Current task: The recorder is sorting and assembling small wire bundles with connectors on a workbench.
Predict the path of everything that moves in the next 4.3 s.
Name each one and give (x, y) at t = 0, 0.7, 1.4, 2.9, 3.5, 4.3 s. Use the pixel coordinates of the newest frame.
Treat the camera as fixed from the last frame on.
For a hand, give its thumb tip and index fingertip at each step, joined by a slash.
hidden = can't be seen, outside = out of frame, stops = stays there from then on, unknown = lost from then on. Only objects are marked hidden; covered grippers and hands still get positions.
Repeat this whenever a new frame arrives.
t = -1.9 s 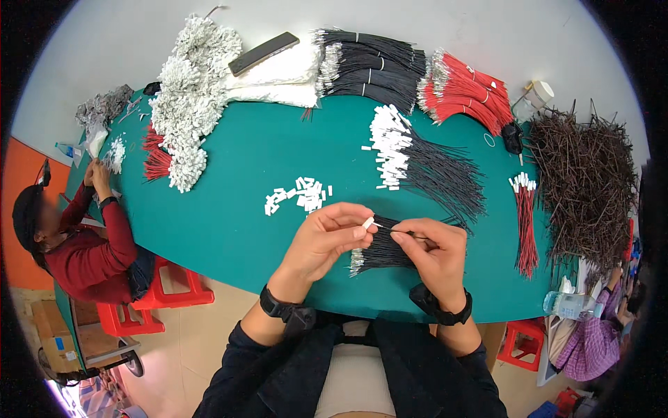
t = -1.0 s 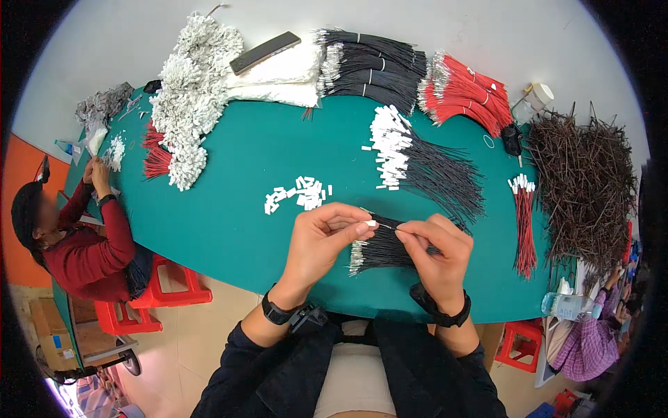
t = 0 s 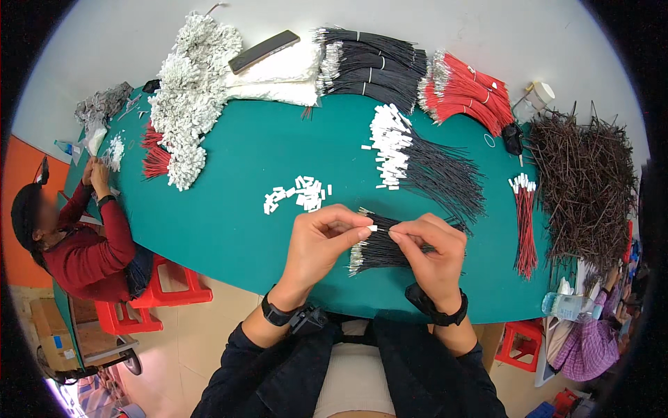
white plastic connector: (373, 228) (379, 235) (374, 244) (418, 154) stops
white plastic connector: hidden hidden hidden (323, 192) (365, 206) (372, 212)
black wire with metal terminal: hidden hidden hidden (402, 233) (417, 228) (415, 228)
left hand: (367, 232)/(368, 223) (373, 238)/(373, 229) (367, 245)/(368, 238) (322, 202)/(327, 189) (360, 207)/(362, 196) (363, 212)/(365, 204)
right hand: (394, 235)/(396, 228) (389, 238)/(391, 232) (392, 247)/(395, 243) (391, 232)/(392, 227) (403, 225)/(405, 221) (403, 223)/(406, 222)

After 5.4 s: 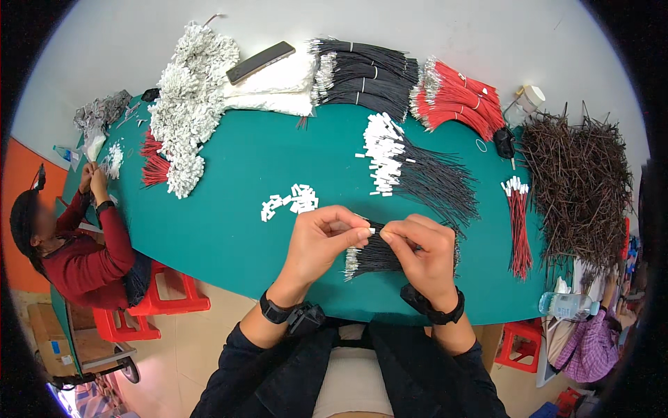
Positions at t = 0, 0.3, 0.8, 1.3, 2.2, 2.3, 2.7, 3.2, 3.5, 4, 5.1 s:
white plastic connector: (371, 231) (383, 218) (404, 196) (404, 196) hidden hidden hidden hidden hidden hidden hidden
black wire with metal terminal: (409, 240) (419, 224) (432, 200) (430, 197) hidden hidden hidden hidden hidden hidden hidden
white plastic connector: hidden hidden (318, 223) (349, 217) (355, 218) (356, 219) (360, 225) (358, 226) (359, 229) (360, 230) (368, 234)
left hand: (364, 231)/(365, 223) (322, 203)/(323, 192) (315, 230)/(319, 217) (346, 225)/(349, 215) (340, 213)/(364, 215) (342, 214)/(365, 215) (346, 220)/(369, 221) (344, 220)/(367, 224) (345, 221)/(367, 226) (347, 222)/(369, 228) (363, 234)/(362, 235)
right hand: (386, 234)/(388, 230) (410, 184)/(416, 169) (381, 256)/(385, 247) (419, 212)/(415, 209) (397, 235)/(398, 235) (398, 235)/(398, 231) (393, 238)/(396, 229) (393, 237)/(396, 230) (393, 237)/(397, 231) (390, 238)/(394, 231) (383, 240)/(385, 235)

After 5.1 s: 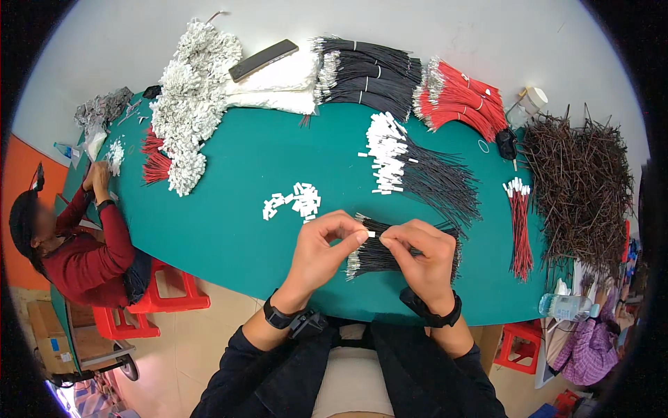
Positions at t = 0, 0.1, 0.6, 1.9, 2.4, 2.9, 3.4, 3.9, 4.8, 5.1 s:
white plastic connector: hidden hidden (315, 196) (355, 210) (362, 220) (366, 221) (362, 222) (364, 226) (371, 235) (396, 196)
black wire with metal terminal: hidden hidden hidden (409, 240) (409, 234) (411, 233) (411, 233) (408, 237) (409, 241) (432, 199)
left hand: (364, 234)/(364, 235) (362, 235)/(362, 236) (317, 203)/(318, 192) (348, 211)/(353, 203) (356, 219)/(359, 214) (357, 223)/(361, 214) (359, 226)/(358, 214) (359, 230)/(360, 219) (365, 238)/(364, 230) (336, 204)/(334, 191)
right hand: (385, 239)/(387, 234) (384, 242)/(386, 236) (385, 244)/(387, 233) (392, 240)/(392, 234) (395, 233)/(398, 226) (398, 231)/(401, 227) (400, 231)/(402, 229) (396, 235)/(398, 229) (389, 238)/(390, 231) (419, 204)/(421, 196)

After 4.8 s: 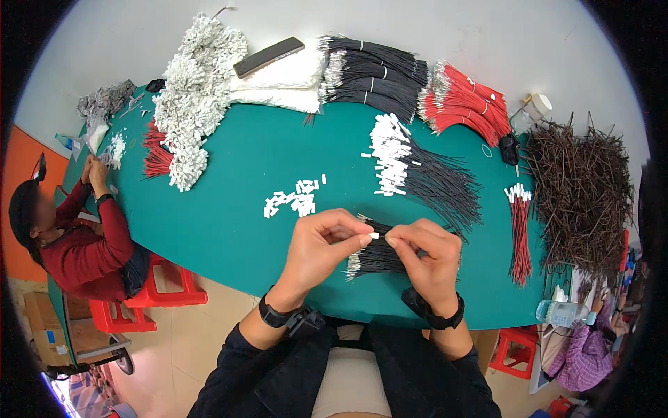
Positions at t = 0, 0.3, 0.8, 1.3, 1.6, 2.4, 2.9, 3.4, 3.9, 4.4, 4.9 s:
white plastic connector: (374, 236) (400, 198) (407, 197) (407, 197) (407, 197) (407, 197) (407, 197) (407, 197) (407, 197) (407, 197) hidden
black wire with metal terminal: (411, 243) (435, 203) hidden hidden hidden hidden hidden hidden hidden hidden hidden
white plastic connector: (324, 179) (324, 179) (335, 180) (352, 212) (345, 208) (363, 222) (365, 228) (366, 230) (370, 232) (373, 237) (399, 197)
black wire with metal terminal: hidden hidden (399, 249) (406, 246) (407, 243) (411, 239) (411, 238) (412, 239) (408, 240) (408, 245) (430, 201)
left hand: (367, 239)/(367, 231) (338, 204)/(337, 191) (334, 188)/(331, 177) (338, 201)/(361, 210) (332, 198)/(355, 206) (359, 230)/(363, 215) (360, 231)/(362, 220) (362, 234)/(363, 223) (364, 237)/(365, 225) (366, 240)/(367, 233) (312, 189)/(310, 178)
right hand: (392, 240)/(393, 233) (422, 207)/(425, 199) (383, 251)/(386, 246) (393, 244)/(394, 243) (395, 242)/(396, 236) (397, 239)/(402, 230) (400, 236)/(402, 231) (401, 235)/(403, 232) (395, 236)/(397, 231) (390, 242)/(391, 235) (407, 210)/(411, 197)

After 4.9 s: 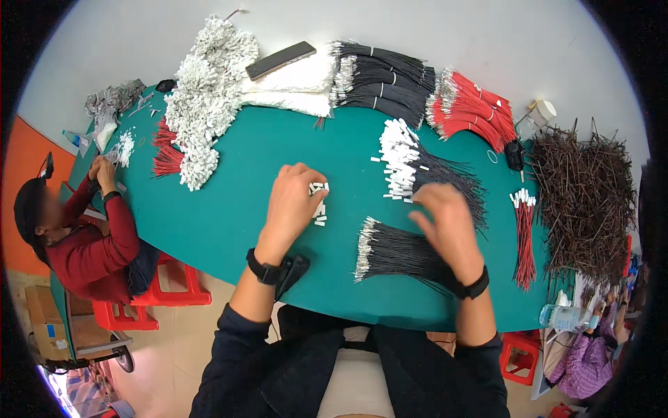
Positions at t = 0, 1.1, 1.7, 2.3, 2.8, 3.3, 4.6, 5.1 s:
white plastic connector: hidden (368, 212) (375, 222) (378, 224) (380, 234) (391, 221) hidden hidden
black wire with metal terminal: hidden (417, 241) (420, 238) (417, 238) (416, 244) (426, 229) hidden hidden
left hand: (322, 191)/(321, 180) (351, 204)/(376, 212) (360, 210)/(382, 222) (361, 217)/(388, 223) (375, 236)/(375, 235) (365, 224)/(363, 220) (321, 181)/(321, 178) (360, 213)/(361, 210)
right hand: (416, 213)/(420, 201) (403, 239)/(407, 231) (409, 234)/(412, 229) (406, 232)/(408, 228) (400, 240)/(402, 233) (410, 228)/(413, 221) (394, 243)/(397, 237) (400, 236)/(402, 228)

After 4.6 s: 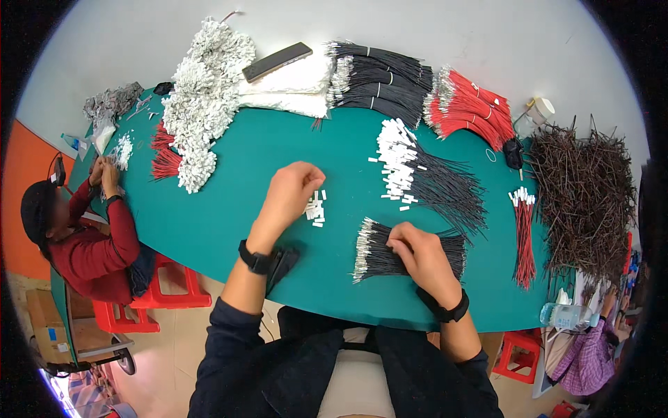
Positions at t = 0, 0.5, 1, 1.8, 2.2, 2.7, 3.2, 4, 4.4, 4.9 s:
white plastic connector: hidden (368, 219) (371, 221) (374, 229) (374, 234) (376, 236) (377, 236) hidden hidden hidden
white plastic connector: hidden hidden hidden hidden hidden hidden hidden hidden (324, 193) (363, 211)
left hand: (318, 182)/(318, 180) (357, 213)/(358, 211) (362, 219)/(366, 210) (367, 229)/(368, 220) (368, 237)/(368, 227) (370, 238)/(369, 232) (370, 237)/(370, 231) (327, 208)/(323, 196) (326, 199)/(324, 188) (365, 214)/(361, 205)
right hand: (392, 243)/(394, 237) (397, 236)/(399, 228) (402, 234)/(403, 231) (397, 234)/(399, 232) (394, 236)/(396, 233) (395, 235)/(397, 232) (394, 240)/(394, 238) (424, 200)/(428, 188) (384, 252)/(387, 245) (396, 243)/(395, 240)

